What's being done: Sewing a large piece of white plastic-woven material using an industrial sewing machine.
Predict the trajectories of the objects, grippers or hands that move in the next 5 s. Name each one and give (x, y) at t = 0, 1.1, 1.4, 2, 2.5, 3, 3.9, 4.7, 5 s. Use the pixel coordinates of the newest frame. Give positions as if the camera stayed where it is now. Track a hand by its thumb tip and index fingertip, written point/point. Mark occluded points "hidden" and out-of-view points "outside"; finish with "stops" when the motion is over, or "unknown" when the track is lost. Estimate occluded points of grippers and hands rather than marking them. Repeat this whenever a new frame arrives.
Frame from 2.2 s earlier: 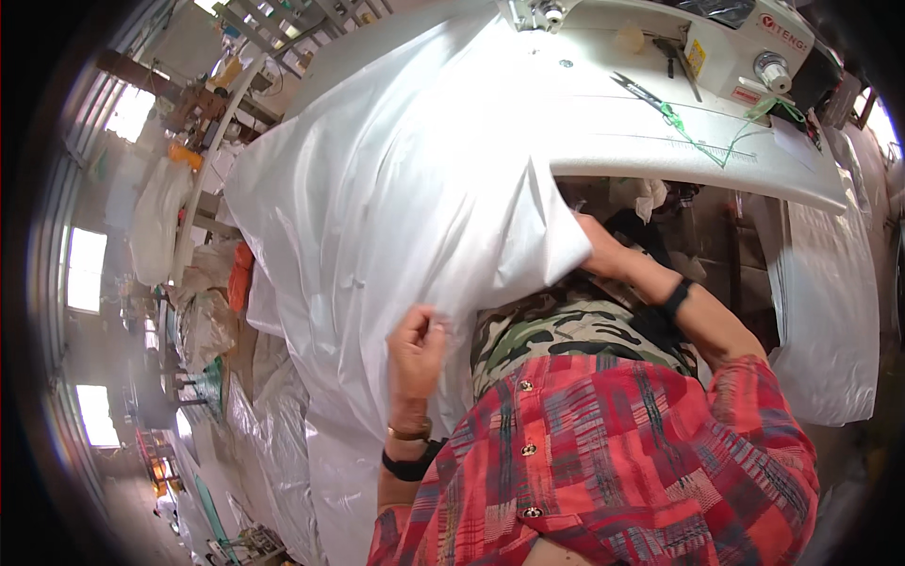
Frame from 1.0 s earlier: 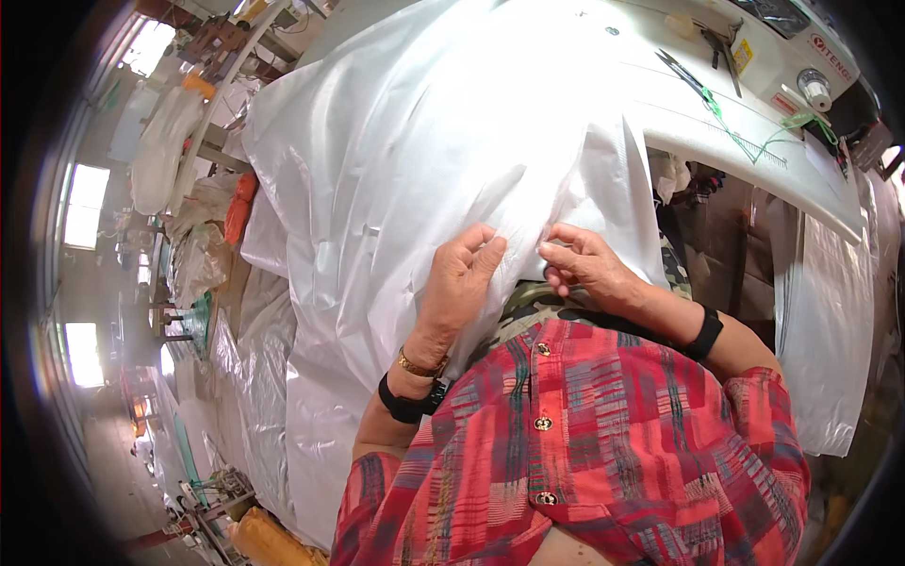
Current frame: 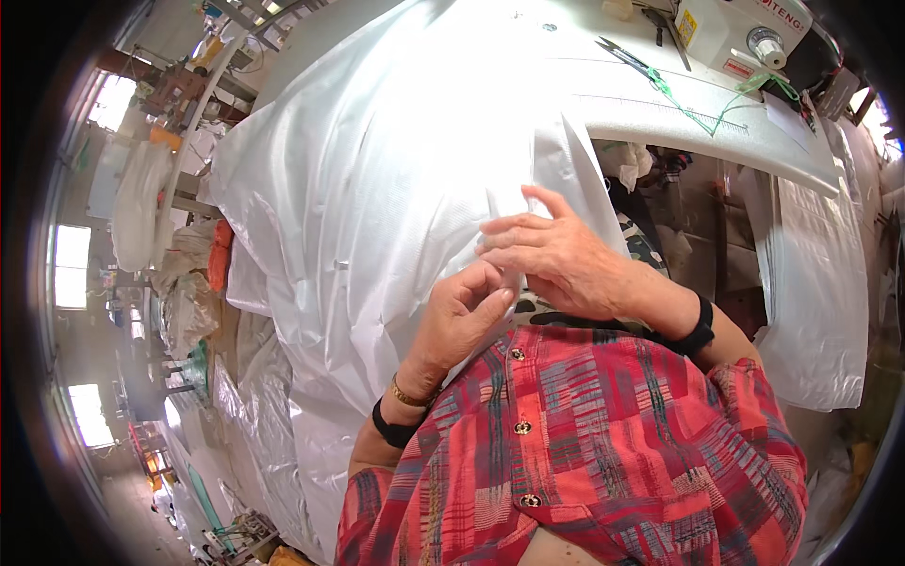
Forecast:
large white woven plastic sheet: (389, 198) (380, 211) (379, 212) (375, 215) (371, 181) (364, 168) (364, 198) stops
left hand: (507, 293)/(508, 293) (517, 293)/(518, 293) (502, 289)/(500, 293) (495, 289)/(488, 293) (451, 273)/(445, 276) (493, 302)/(488, 303) (554, 296)/(547, 296) (548, 225)/(548, 220) (560, 219)/(557, 216)
right hand: (537, 249)/(495, 232) (524, 358)/(531, 340) (523, 306)/(530, 282) (694, 127)/(698, 166) (528, 177)/(533, 153) (429, 300)/(424, 300) (531, 64)/(532, 64) (532, 55)/(532, 52) (540, 69)/(544, 68)

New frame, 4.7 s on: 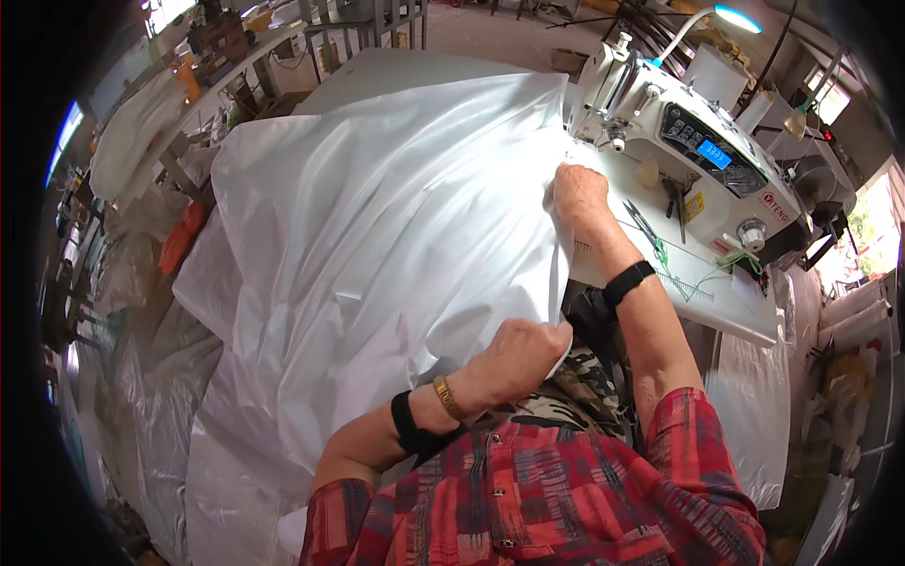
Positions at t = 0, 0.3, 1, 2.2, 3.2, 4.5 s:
large white woven plastic sheet: (375, 262) (371, 265) (376, 252) (395, 231) (373, 217) (397, 208)
left hand: (546, 350)/(549, 345) (557, 347)/(557, 344) (558, 297)/(558, 295) (512, 355)/(526, 322) (573, 198)/(568, 190) (553, 191)/(548, 183)
right hand: (565, 193)/(565, 190) (570, 210)/(572, 210) (564, 190)/(565, 193) (531, 330)/(540, 317) (588, 213)/(591, 234) (824, 204)/(813, 200)

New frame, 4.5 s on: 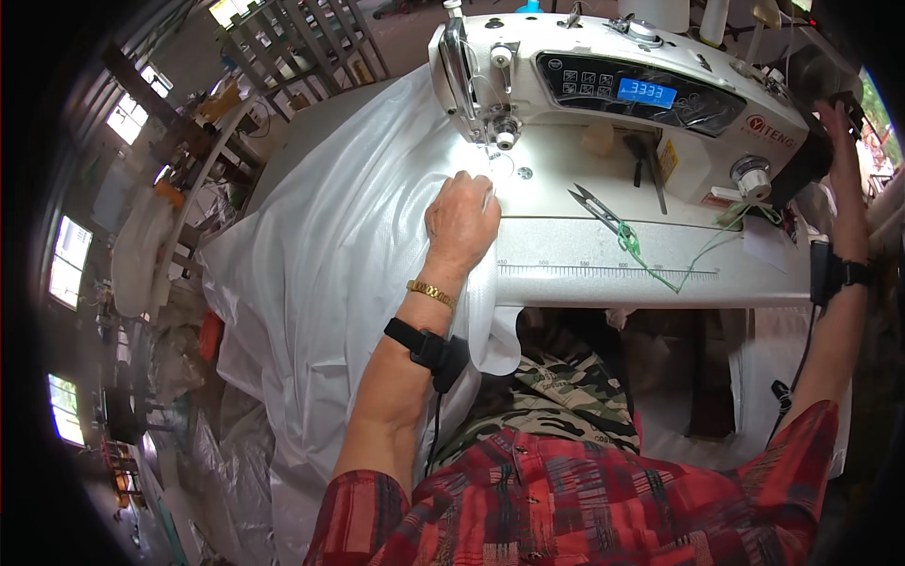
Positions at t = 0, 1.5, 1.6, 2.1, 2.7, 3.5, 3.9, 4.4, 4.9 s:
large white woven plastic sheet: (339, 276) (309, 285) (319, 283) (333, 280) (335, 259) (335, 259) (337, 260) (327, 254) (308, 235)
left hand: (497, 199)/(492, 192) (461, 173)/(462, 171) (461, 166)/(458, 163) (473, 177)/(473, 156) (484, 174)/(483, 160) (489, 165)/(485, 145) (484, 169)/(478, 144) (434, 122)/(440, 121) (448, 84)/(450, 104)
right hand: (848, 111)/(834, 106) (492, 230)/(486, 210) (491, 233)/(487, 217) (509, 241)/(506, 226) (515, 234)/(514, 222) (499, 232)/(510, 225) (496, 232)/(510, 230) (494, 234)/(508, 231) (498, 238)/(501, 237)

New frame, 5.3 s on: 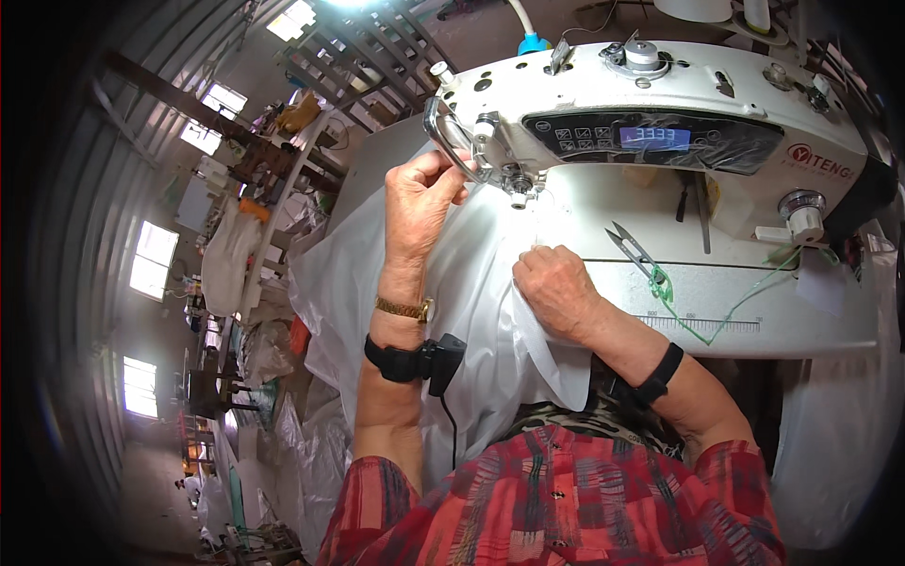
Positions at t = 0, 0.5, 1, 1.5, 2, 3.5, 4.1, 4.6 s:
large white woven plastic sheet: (361, 283) (359, 283) (357, 309) (417, 296) stops
white sewing thread: (465, 170) (431, 163) (410, 218) (474, 258) (540, 354) (448, 321) (573, 338) (572, 335)
left hand: (469, 165)/(471, 154) (410, 155)/(416, 155) (391, 226)/(401, 232) (453, 305)/(461, 310) (524, 354)/(529, 346) outside/(424, 561) (559, 341)/(564, 337) (566, 342)/(566, 340)
right hand: (531, 284)/(532, 282) (532, 285)/(533, 283) (530, 282)/(534, 278) (496, 211)/(474, 208) (557, 368)/(550, 378) (638, 334)/(632, 328) (578, 351)/(563, 329) (576, 331)/(574, 331)

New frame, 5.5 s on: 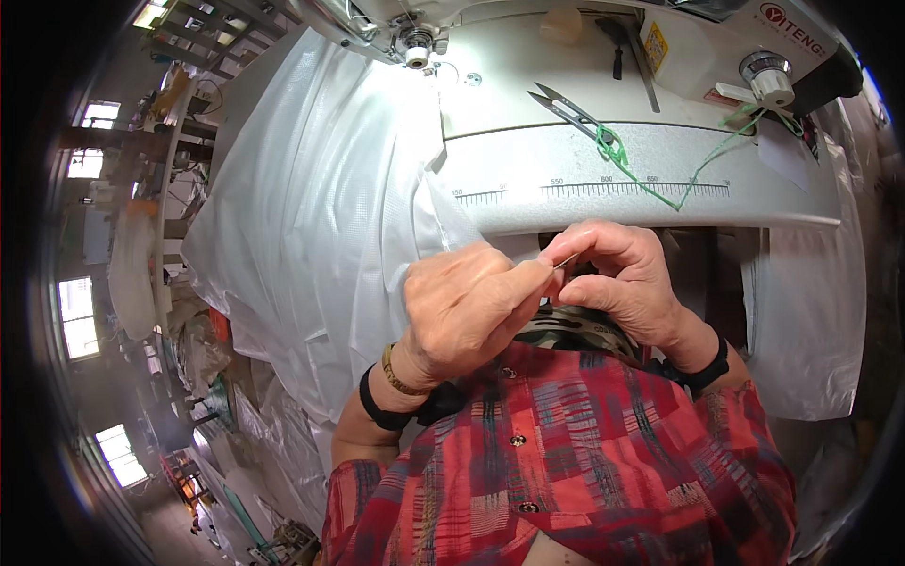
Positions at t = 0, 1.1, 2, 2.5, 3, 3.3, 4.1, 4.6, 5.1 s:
white sewing thread: (563, 263) (461, 73) (378, 83) (372, 84) (367, 86) (363, 87) (366, 86) (367, 85) (379, 87)
left hand: (535, 279)/(541, 266) (280, 174)/(281, 166) (399, 79)/(392, 69) (392, 73)/(384, 63) (394, 72)/(382, 62) (397, 71)/(385, 65) (395, 73)/(387, 67) stops
right hand: (558, 289)/(542, 262) (488, 75)/(486, 75) (442, 56)/(454, 52) unknown

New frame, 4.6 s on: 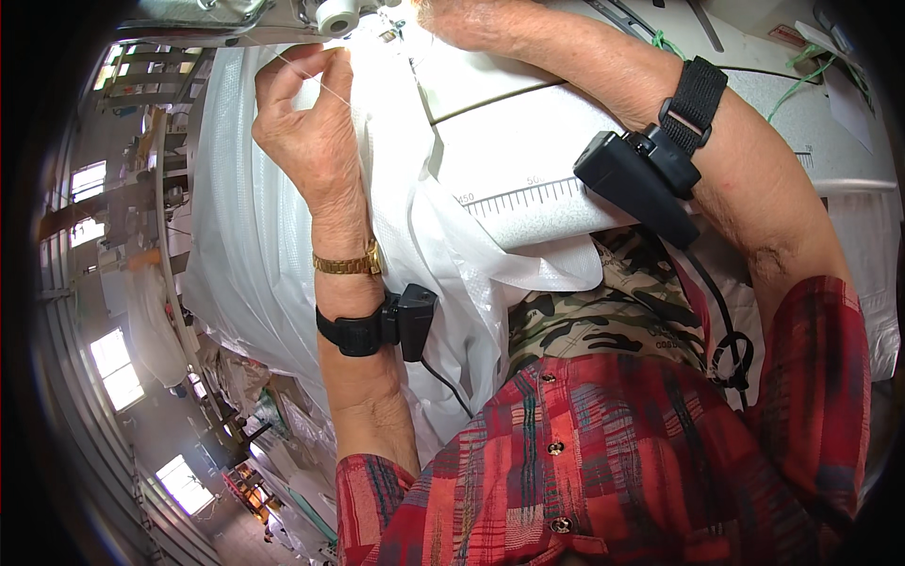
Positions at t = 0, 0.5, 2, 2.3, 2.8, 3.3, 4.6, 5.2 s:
white sewing thread: (317, 79) (320, 83) (329, 79) (330, 78) (341, 81) (382, 58) (337, 65) (336, 69)
left hand: (342, 58)/(332, 54) (348, 57)/(338, 56) (364, 45)/(352, 46) (361, 43)/(350, 45) (363, 68)/(376, 46) (387, 64)/(383, 45) (377, 53)/(366, 50) (375, 58)/(366, 54)
right hand: (383, 9)/(392, 7) outside/(417, 10) (394, 27)/(409, 18) (392, 26)/(412, 18) (392, 34)/(403, 22) (401, 49)/(420, 46) (406, 50)/(418, 29) (400, 41)/(414, 32)

